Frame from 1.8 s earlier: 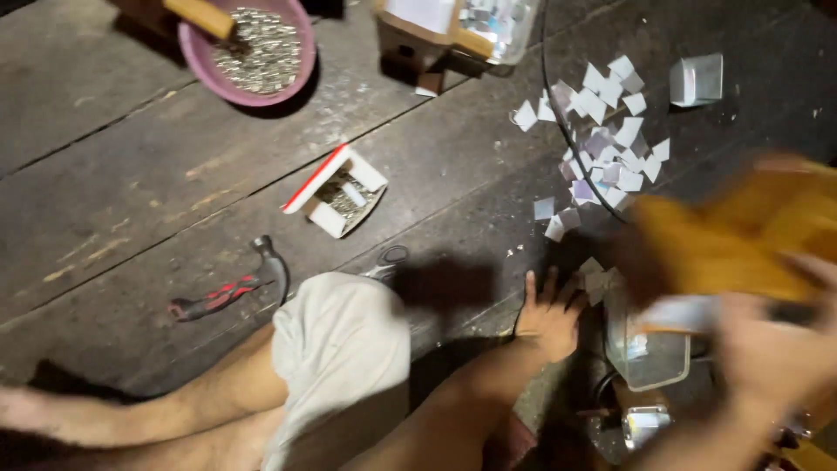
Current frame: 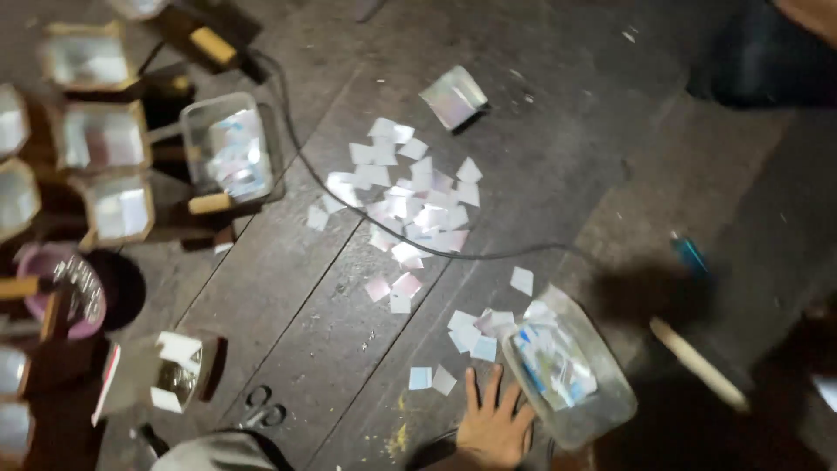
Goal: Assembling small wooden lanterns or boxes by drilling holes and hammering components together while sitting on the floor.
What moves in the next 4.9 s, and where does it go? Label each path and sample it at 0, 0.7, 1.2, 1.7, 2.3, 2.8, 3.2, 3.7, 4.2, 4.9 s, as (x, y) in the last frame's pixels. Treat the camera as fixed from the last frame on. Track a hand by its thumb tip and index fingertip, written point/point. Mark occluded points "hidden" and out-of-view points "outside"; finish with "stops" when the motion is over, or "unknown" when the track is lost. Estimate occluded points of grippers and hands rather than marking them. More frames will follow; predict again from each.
wooden box with white lining and peg: hidden hidden (587, 239) (154, 347) (27, 398) (174, 433) (242, 409) (252, 405) (237, 428) (234, 420)
wooden box with white lining and peg: hidden hidden hidden hidden (1, 411) (22, 430) outside stops
wooden box with white lining and peg: (10, 429) (10, 429) (10, 429) (10, 429) (10, 429) (10, 429) (10, 429) (187, 338) (119, 401) (62, 434)
wooden box with white lining and thin peg: (8, 370) (8, 370) (8, 370) (8, 370) (8, 370) (8, 370) (8, 370) (8, 370) (235, 293) (107, 345)
left hand: (528, 418)/(530, 392) (507, 330)/(501, 304) (454, 347)/(449, 330) (68, 430)/(26, 427) (21, 411)/(7, 394) (62, 408)/(15, 417) (234, 404)/(230, 382) (244, 400)/(239, 378) (204, 380)/(158, 344) (213, 399)/(183, 371)

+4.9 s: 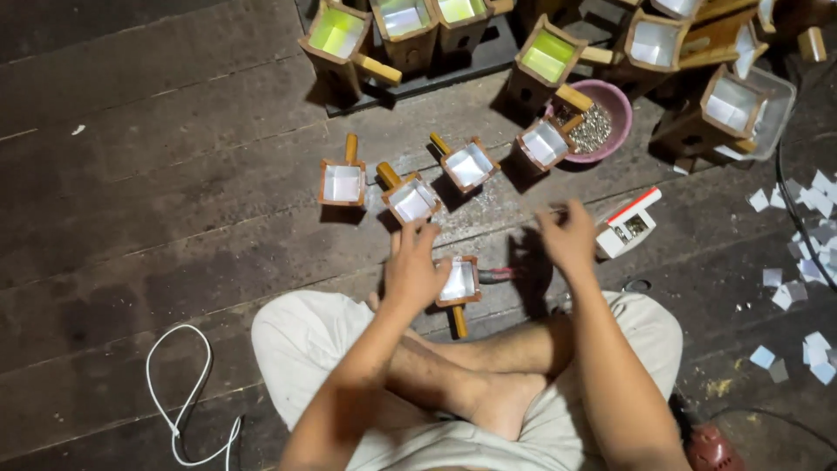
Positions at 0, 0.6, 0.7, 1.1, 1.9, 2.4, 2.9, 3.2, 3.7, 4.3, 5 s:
wooden box with white lining and peg: (455, 281) (456, 296) (456, 288) (457, 286) (465, 289) (468, 290) (475, 285) stops
left hand: (444, 258)/(436, 227) (443, 287)/(443, 271) (444, 287)/(443, 268) (446, 284)/(448, 263) (457, 293)/(452, 268) (456, 300)/(454, 273) (461, 293)/(461, 262) (468, 289)/(464, 256) (465, 282)/(467, 257) (470, 277)/(476, 248) (471, 271)/(478, 254)
right hand: (540, 212)/(555, 206) (622, 227)/(631, 216) (616, 227)/(626, 217) (473, 276)/(484, 252) (477, 288)/(483, 276) (483, 296)/(492, 277) (608, 238)/(611, 229) (636, 234)/(634, 231) (618, 237)/(621, 229) (486, 265)/(485, 261) (488, 270)/(487, 261)

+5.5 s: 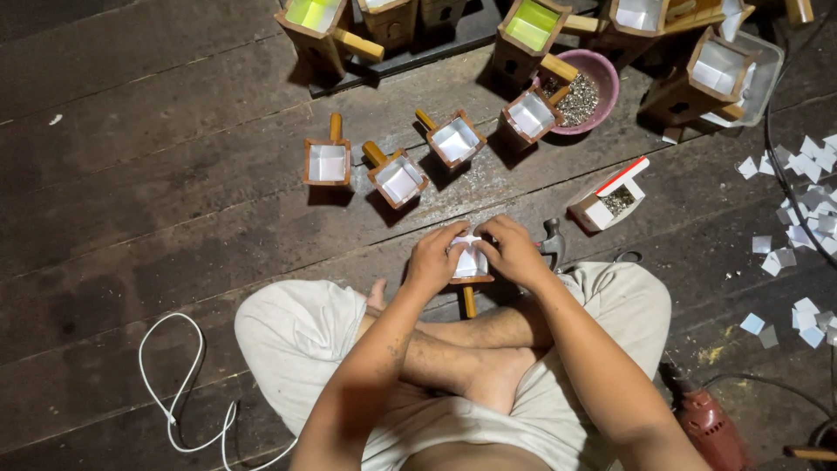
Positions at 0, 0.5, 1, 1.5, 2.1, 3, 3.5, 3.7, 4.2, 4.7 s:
wooden box with white lining and peg: (471, 259) (470, 262) (469, 261) (470, 263) (463, 272) (479, 277) stops
red electric drill: (708, 425) (708, 425) (708, 425) (713, 437) (727, 446) (617, 299) (534, 275) (519, 268) (508, 265) (501, 263)
small shiny metal strip: (468, 238) (469, 243) (467, 241) (468, 240) (457, 250) (475, 255) stops
left hand: (463, 248)/(468, 227) (468, 248)/(472, 227) (470, 248)/(471, 228) (472, 248)/(474, 230) (458, 259)/(461, 244) (475, 265)/(473, 243) (479, 266)/(476, 249) (478, 263)/(475, 250) stops
right hand: (477, 246)/(478, 238) (480, 248)/(480, 240) (575, 273)/(588, 256) outside outside/(728, 455) (667, 374)/(694, 282) (604, 332)/(612, 249) (590, 323)/(595, 239) (587, 317)/(589, 232) (582, 313)/(584, 230)

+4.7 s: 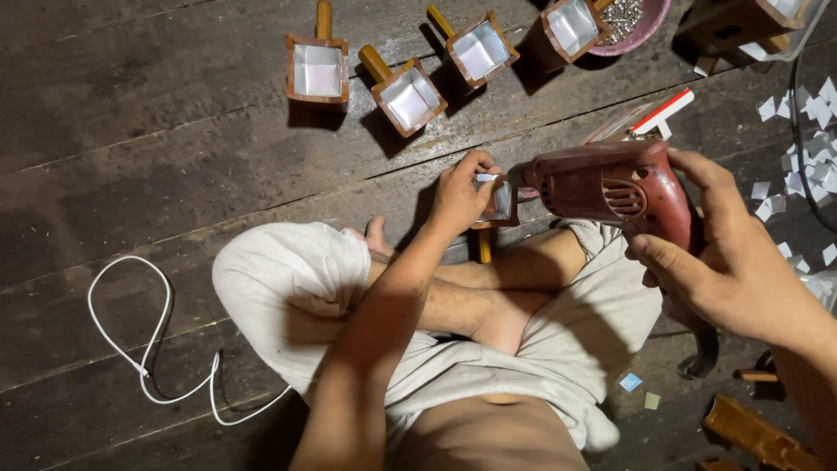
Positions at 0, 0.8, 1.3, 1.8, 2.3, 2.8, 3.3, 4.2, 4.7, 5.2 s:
red electric drill: (609, 186) (592, 182) (573, 182) (597, 179) (586, 180) (581, 179) (578, 182) (561, 185) (554, 188) (627, 317)
left hand: (497, 179)/(492, 169) (496, 175)/(488, 153) (496, 173)/(488, 154) (486, 176)/(486, 156) (490, 173)/(487, 149) (482, 177)/(487, 150) (484, 175)/(485, 149) (480, 173)/(483, 152) (488, 172)/(482, 154) (489, 174)/(492, 145)
right hand: (646, 251)/(670, 151) (631, 245)/(653, 145) (626, 240)/(642, 145) (654, 245)/(677, 140) (633, 242)/(656, 143) (627, 242)/(652, 150) (624, 239)/(650, 151) (610, 242)/(643, 155) (602, 242)/(632, 155) unknown

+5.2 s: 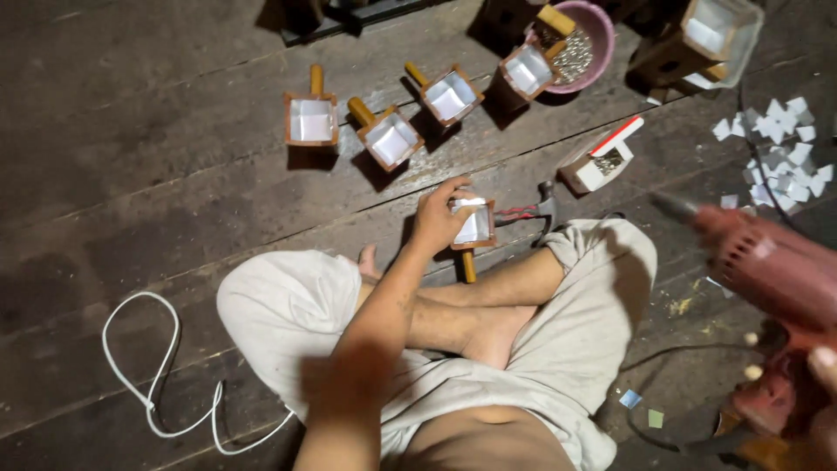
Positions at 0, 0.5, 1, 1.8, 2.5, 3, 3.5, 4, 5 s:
claw hammer with red and black handle: (522, 213) (522, 213) (522, 213) (522, 213) hidden hidden (518, 207) (545, 198) (503, 214)
red electric drill: (613, 347) (656, 376) (631, 331) stops
left hand: (470, 209)/(470, 183) (457, 210)/(458, 188) (464, 215)/(468, 192) (457, 208)/(458, 190) (469, 204)/(467, 179) (470, 203)/(465, 181) (470, 203)/(463, 186) (468, 202)/(462, 186) (464, 194)/(457, 185)

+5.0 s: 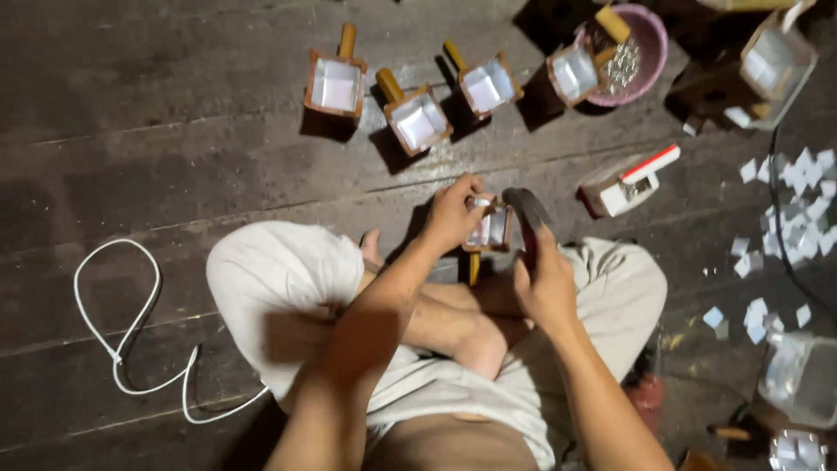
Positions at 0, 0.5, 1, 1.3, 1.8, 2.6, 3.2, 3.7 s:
claw hammer with red and black handle: (528, 233) (541, 234) (535, 228) (532, 220) (549, 200) (537, 216) stops
right hand: (522, 265)/(538, 234) (527, 263)/(540, 227) (524, 266)/(536, 226) (530, 260)/(541, 223) (538, 207)/(547, 185) (621, 185)/(632, 186) (634, 188)/(640, 185) (631, 194)/(638, 193)

